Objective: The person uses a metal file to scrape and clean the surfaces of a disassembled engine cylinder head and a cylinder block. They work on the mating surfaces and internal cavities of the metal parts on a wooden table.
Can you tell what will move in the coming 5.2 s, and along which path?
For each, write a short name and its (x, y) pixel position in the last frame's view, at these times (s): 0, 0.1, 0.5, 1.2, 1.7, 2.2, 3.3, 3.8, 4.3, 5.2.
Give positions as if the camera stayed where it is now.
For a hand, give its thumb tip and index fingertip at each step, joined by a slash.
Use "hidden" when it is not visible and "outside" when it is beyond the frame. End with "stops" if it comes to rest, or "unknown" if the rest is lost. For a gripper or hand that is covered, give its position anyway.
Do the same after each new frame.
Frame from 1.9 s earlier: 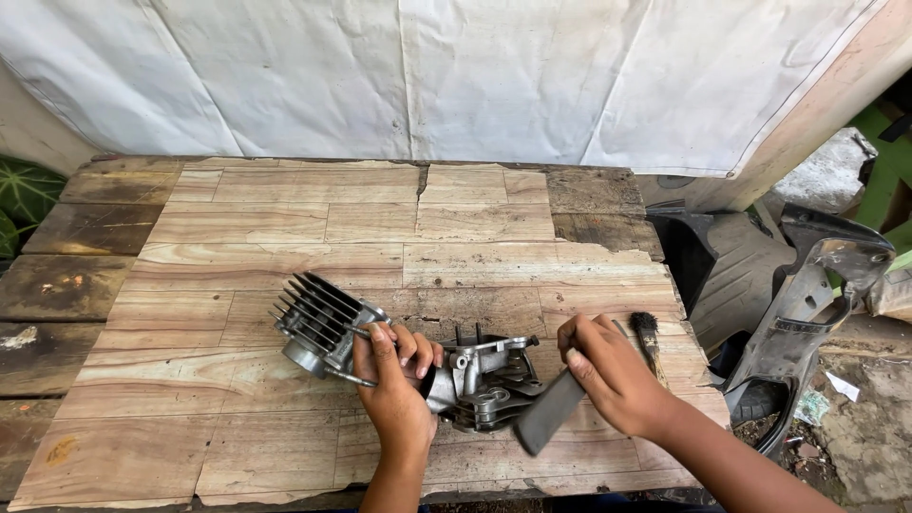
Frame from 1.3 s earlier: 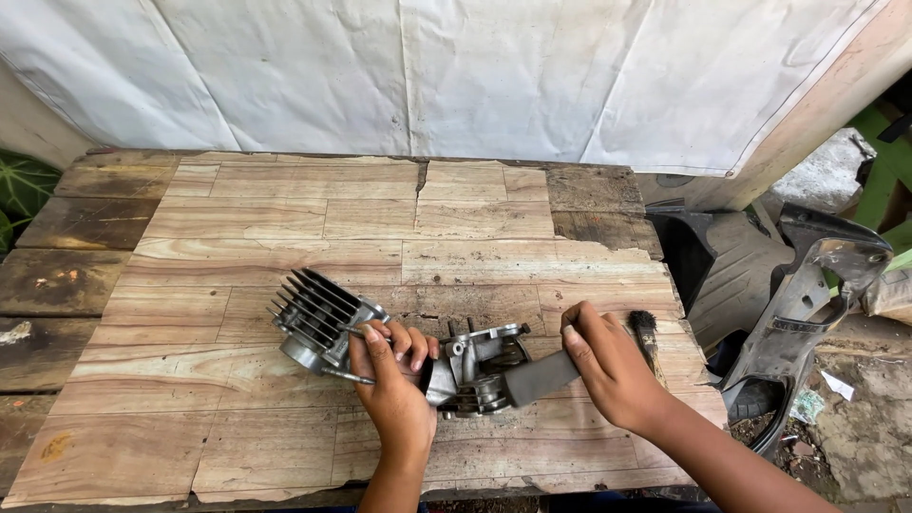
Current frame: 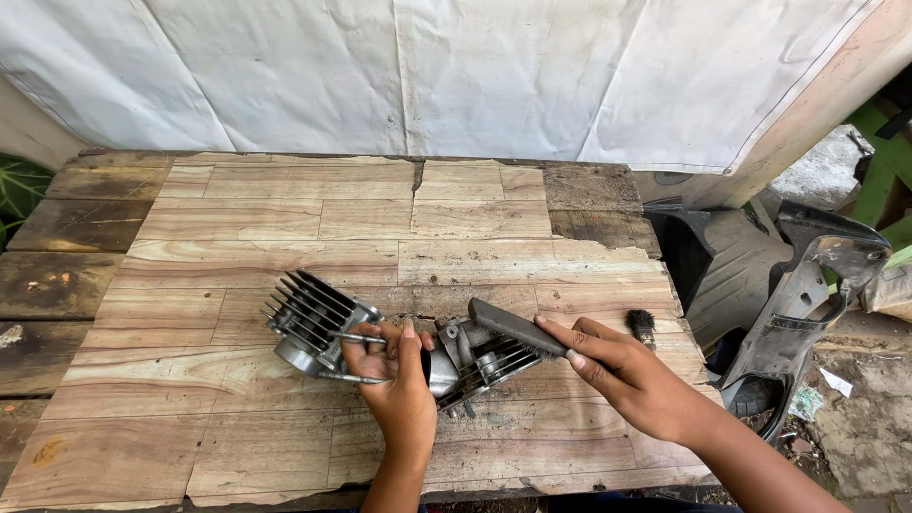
dark gray wire brush: (547, 343) (550, 337) (548, 341) (550, 338) (548, 341) (548, 343) (563, 338) (565, 340) (571, 341) (564, 336)
right hand: (573, 356)/(537, 319) (573, 348)/(542, 309) (566, 350)/(537, 316) (568, 346)/(538, 315) (568, 351)/(536, 318) (566, 352)/(536, 322) (581, 344)/(550, 314) (582, 346)/(551, 316) (588, 358)/(561, 312) (580, 348)/(550, 306)

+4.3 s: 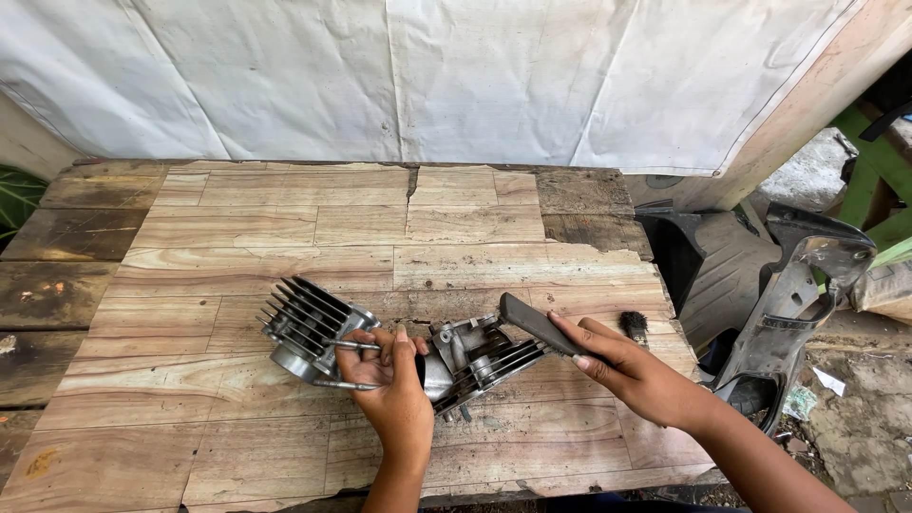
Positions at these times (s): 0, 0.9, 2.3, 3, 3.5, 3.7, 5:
dark gray wire brush: (564, 345) (557, 340) (533, 334) (537, 332) (542, 329) (531, 339) (507, 349)
right hand: (581, 361)/(553, 316) (572, 351)/(543, 310) (544, 335)/(519, 314) (546, 332)/(521, 314) (549, 331)/(531, 320) (542, 339)/(517, 318) (525, 358)/(495, 324)

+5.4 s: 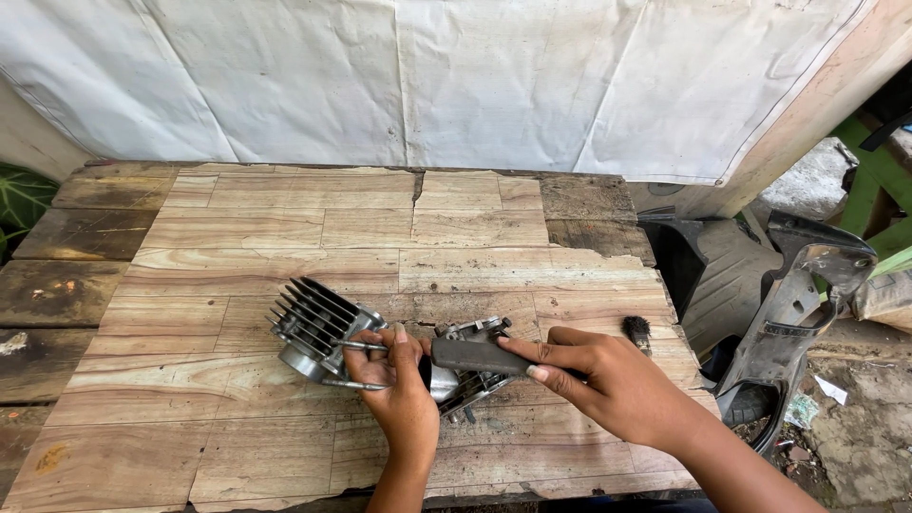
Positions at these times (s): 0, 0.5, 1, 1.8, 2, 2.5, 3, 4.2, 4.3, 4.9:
dark gray wire brush: (517, 365) (538, 347) (542, 338) stops
right hand: (537, 368)/(503, 341) (551, 352)/(527, 325) (554, 344)/(531, 316) (558, 347)/(534, 321) (560, 352)/(536, 321) (564, 350)/(540, 318) (561, 343)/(540, 319) (560, 348)/(540, 324) (560, 347)/(536, 324) (565, 356)/(538, 317)

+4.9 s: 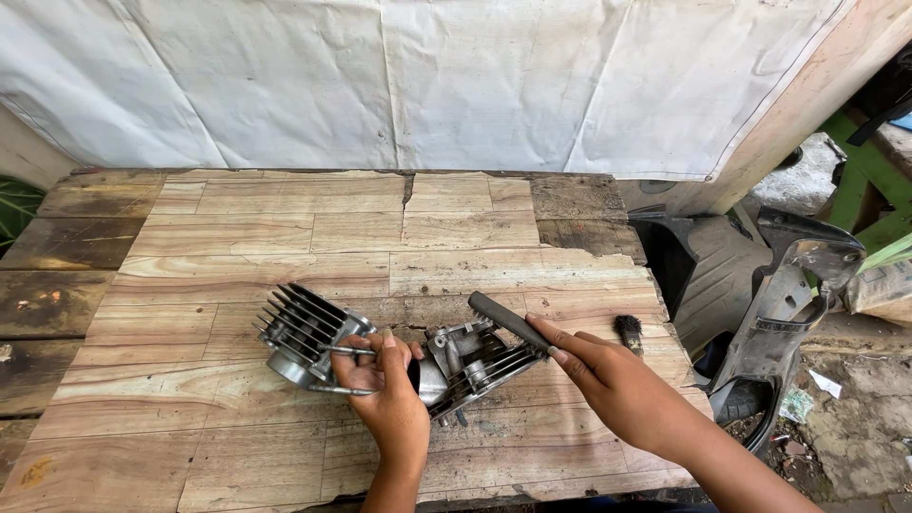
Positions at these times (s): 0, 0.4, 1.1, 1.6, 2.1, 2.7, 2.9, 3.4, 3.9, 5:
dark gray wire brush: (540, 342) (540, 343) (537, 346) (536, 343) (532, 343) (522, 349) (521, 347) (512, 355) (536, 340) (539, 340)
right hand: (556, 357)/(530, 317) (556, 361)/(534, 317) (554, 365)/(530, 319) (551, 357)/(531, 317) (546, 353)/(527, 323) (540, 360)/(520, 343) (536, 360)/(519, 332) (530, 370)/(509, 336) (550, 353)/(531, 333) (555, 354)/(530, 325)

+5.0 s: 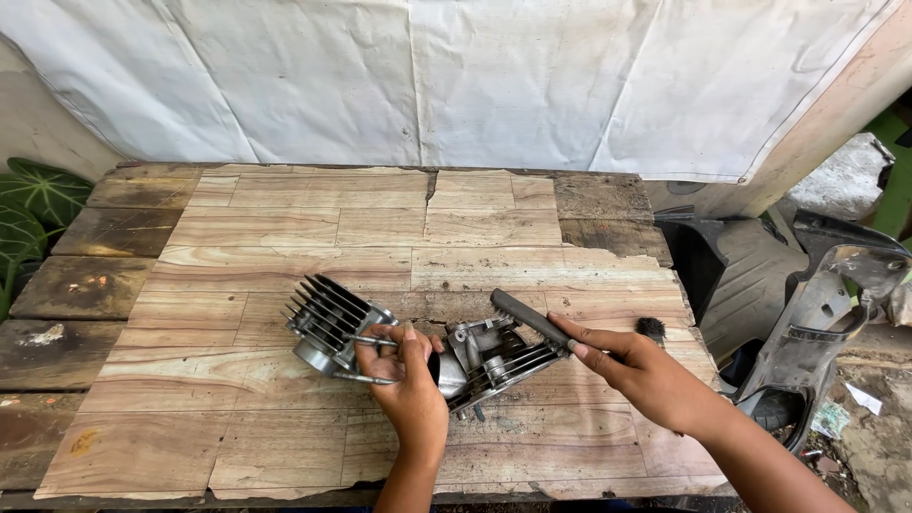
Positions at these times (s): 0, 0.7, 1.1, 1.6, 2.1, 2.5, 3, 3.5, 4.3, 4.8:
right hand: (576, 352)/(552, 322) (577, 346)/(552, 325) (577, 345)/(552, 325) (571, 346)/(549, 323) (561, 349)/(541, 325) (561, 346)/(543, 333) (558, 346)/(543, 334) (563, 346)/(546, 329) (568, 345)/(554, 326) (574, 345)/(559, 327)

